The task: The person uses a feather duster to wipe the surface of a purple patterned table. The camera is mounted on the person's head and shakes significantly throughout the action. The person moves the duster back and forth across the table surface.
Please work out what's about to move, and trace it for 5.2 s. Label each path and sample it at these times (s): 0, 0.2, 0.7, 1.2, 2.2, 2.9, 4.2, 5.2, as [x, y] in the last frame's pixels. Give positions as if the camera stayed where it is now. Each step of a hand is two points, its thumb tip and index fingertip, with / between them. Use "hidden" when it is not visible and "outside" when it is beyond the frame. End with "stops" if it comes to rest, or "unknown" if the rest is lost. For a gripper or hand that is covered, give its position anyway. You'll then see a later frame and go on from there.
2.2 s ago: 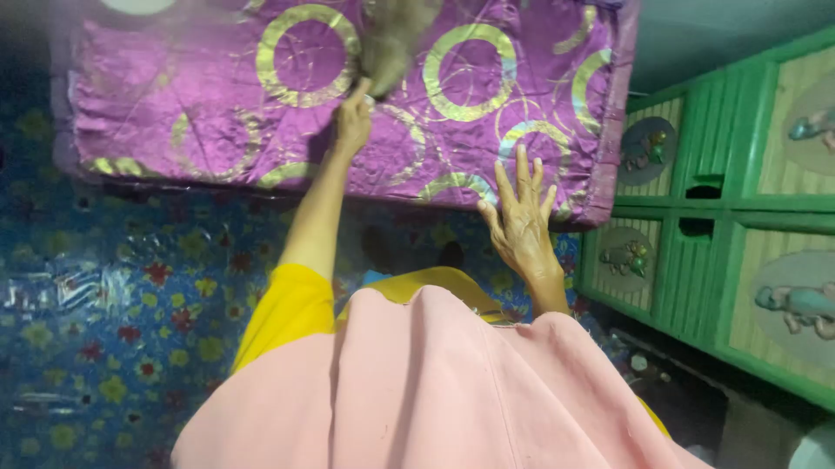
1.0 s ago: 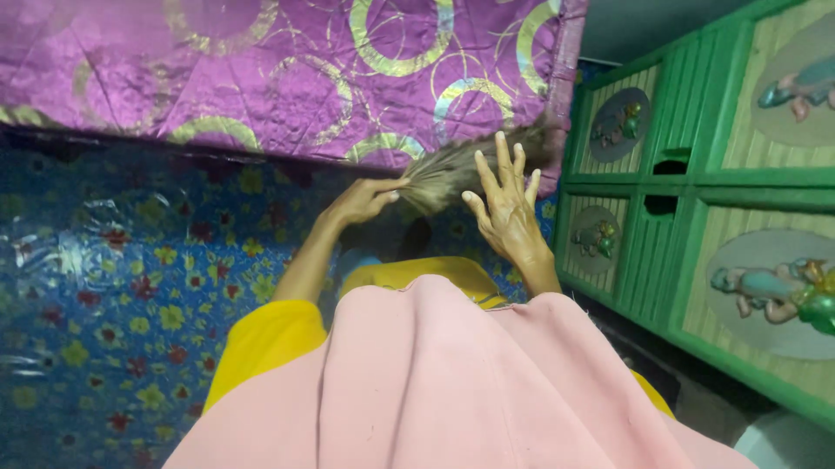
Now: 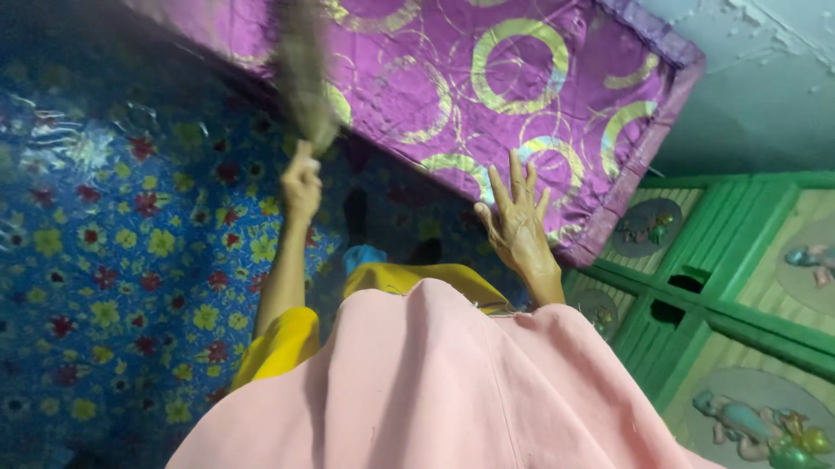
brown feather duster: [303, 76] [369, 74] [411, 18] outside [217, 30] [443, 108] [584, 200] [497, 200]
left hand: [314, 164]/[320, 165] [327, 153]/[327, 133] [358, 74]/[368, 54] [348, 69]/[347, 46] [257, 131]/[243, 108] [368, 128]/[385, 114] [514, 192]/[526, 187] [440, 231]/[449, 215]
right hand: [475, 207]/[490, 171] [462, 193]/[477, 157] [448, 187]/[466, 149] [426, 170]/[443, 130] [418, 159]/[428, 116] [452, 194]/[473, 160] [571, 259]/[592, 232] [496, 232]/[513, 199]

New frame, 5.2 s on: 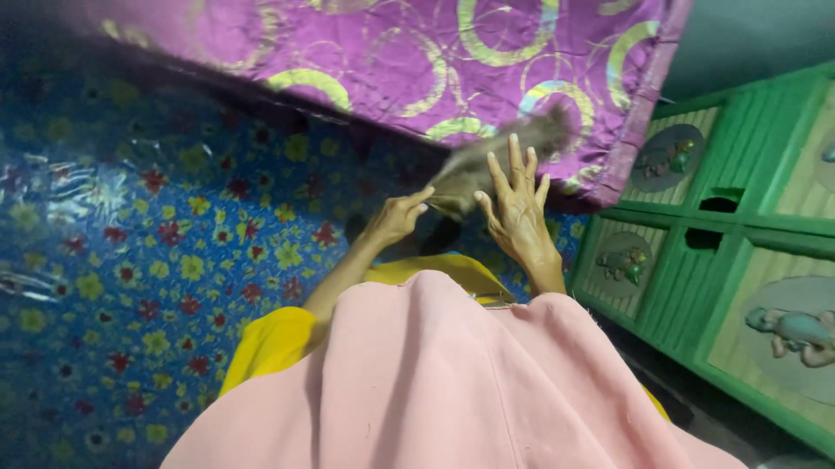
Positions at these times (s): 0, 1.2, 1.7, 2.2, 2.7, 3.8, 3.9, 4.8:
brown feather duster: [480, 164] [356, 126] [306, 77] [228, 25] [269, 40] [413, 105] [397, 48] [501, 145]
left hand: [427, 207]/[434, 189] [303, 193]/[304, 173] [257, 152]/[258, 129] [192, 116]/[188, 90] [250, 135]/[254, 117] [332, 108]/[350, 97] [319, 61]/[338, 49] [432, 129]/[447, 126]
right hand: [475, 196]/[488, 158] [387, 171]/[396, 129] [361, 151]/[373, 111] [314, 134]/[330, 88] [334, 143]/[357, 104] [387, 166]/[416, 142] [392, 168]/[419, 143] [466, 196]/[492, 175]

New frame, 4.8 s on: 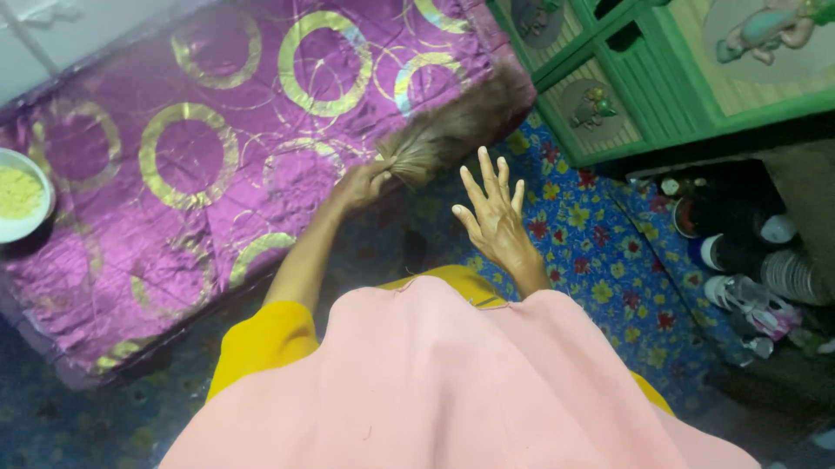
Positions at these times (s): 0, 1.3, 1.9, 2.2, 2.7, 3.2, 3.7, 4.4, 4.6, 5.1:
brown feather duster: [450, 130] [206, 151] [205, 205] [289, 202] [247, 247] [331, 211] [396, 191] [391, 138] [516, 153] [280, 216]
left hand: [389, 175]/[398, 160] [250, 205]/[232, 194] [273, 261]/[259, 247] [303, 288]/[293, 274] [281, 323]/[279, 315] [321, 289]/[311, 273] [367, 262]/[362, 242] [407, 177]/[399, 158] [463, 196]/[470, 177] [335, 270]/[321, 260]
right hand: [456, 208]/[460, 172] [446, 210]/[444, 172] [396, 251]/[393, 212] [379, 269]/[374, 231] [383, 285]/[375, 246] [415, 284]/[407, 245] [452, 280]/[450, 243] [515, 306]/[522, 270] [518, 310]/[526, 275] [500, 295]/[501, 257]

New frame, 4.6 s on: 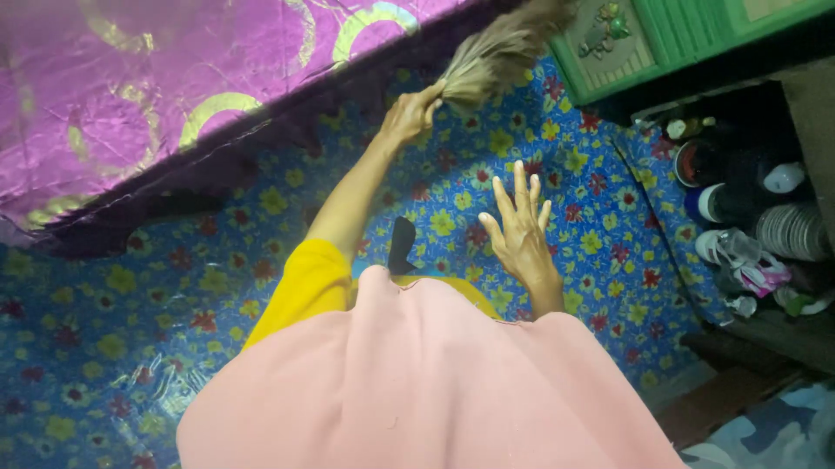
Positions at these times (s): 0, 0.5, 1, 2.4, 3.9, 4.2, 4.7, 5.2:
brown feather duster: [498, 55] [231, 107] [188, 174] [307, 127] [530, 28] [500, 22] [175, 147] [106, 220]
left hand: [437, 103]/[447, 81] [295, 177]/[279, 164] [243, 223]/[225, 218] [279, 204]/[271, 181] [465, 85]/[472, 74] [448, 87]/[454, 70] [249, 184]/[238, 170] [172, 240]/[151, 236]
right hand: [483, 217]/[494, 181] [466, 199]/[470, 159] [406, 208]/[396, 167] [337, 223]/[330, 183] [515, 174]/[524, 135] [507, 174]/[512, 134] [444, 175]/[436, 135] [374, 201]/[359, 160]

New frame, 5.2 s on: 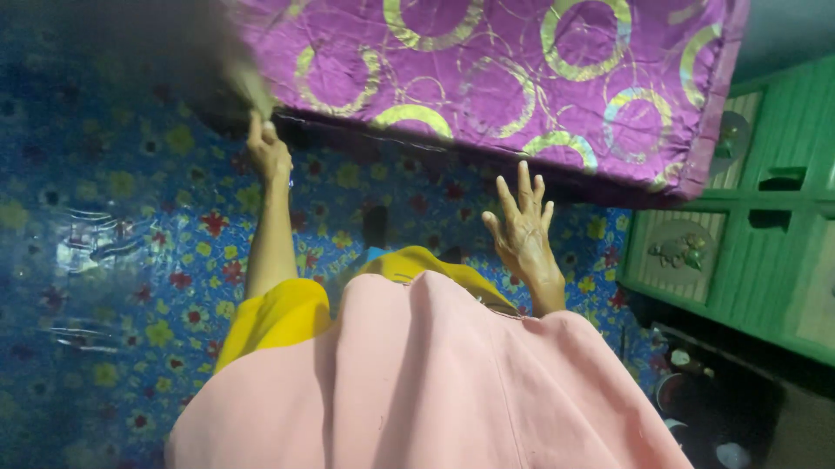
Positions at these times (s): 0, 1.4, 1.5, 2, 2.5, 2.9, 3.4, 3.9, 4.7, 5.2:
brown feather duster: [235, 65] [425, 96] [443, 81] [485, 96] [518, 103] [617, 113] [706, 83] [699, 86] [657, 144] [529, 111]
left hand: [265, 121]/[253, 105] [384, 169]/[387, 149] [388, 152]/[393, 131] [448, 170]/[453, 152] [426, 169]/[411, 114] [512, 189]/[503, 127] [525, 188]/[514, 129] [520, 187]/[501, 131] [452, 182]/[427, 135] [386, 192]/[354, 145]
right hand: [484, 217]/[498, 180] [438, 192]/[457, 159] [438, 194]/[457, 162] [464, 174]/[461, 177] [514, 195]/[526, 175] [604, 197]/[615, 181] [669, 139]/[684, 127] [657, 139]/[672, 128] [597, 211]/[610, 205] [513, 191]/[524, 173]

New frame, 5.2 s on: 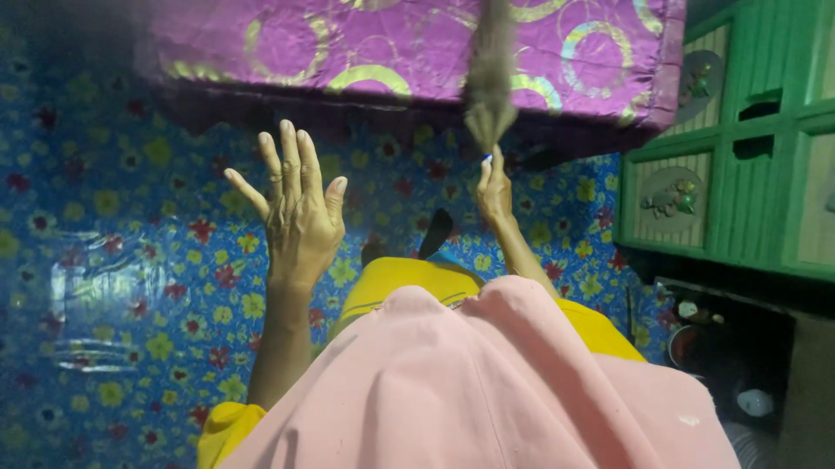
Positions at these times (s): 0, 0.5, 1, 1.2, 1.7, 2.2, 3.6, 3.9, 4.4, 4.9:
brown feather duster: [491, 76] [464, 57] [454, 13] [362, 37] outside [262, 47] [363, 75] [406, 76] [475, 87] [604, 102]
left hand: [345, 178]/[302, 132] [294, 179]/[250, 141] [277, 147]/[228, 111] [271, 105]/[218, 66] [248, 76]/[189, 41] [224, 82]/[162, 53] [250, 187]/[204, 156] [298, 189]/[262, 154] [377, 171]/[347, 130] [481, 155]/[460, 109]
right hand: [486, 162]/[494, 142] [453, 147]/[460, 127] [451, 107]/[455, 92] [435, 109]/[430, 88] [415, 39]/[409, 15] [376, 98]/[361, 75] [406, 163]/[401, 143] [442, 167]/[441, 146] [510, 175]/[514, 159] [589, 186]/[598, 172]

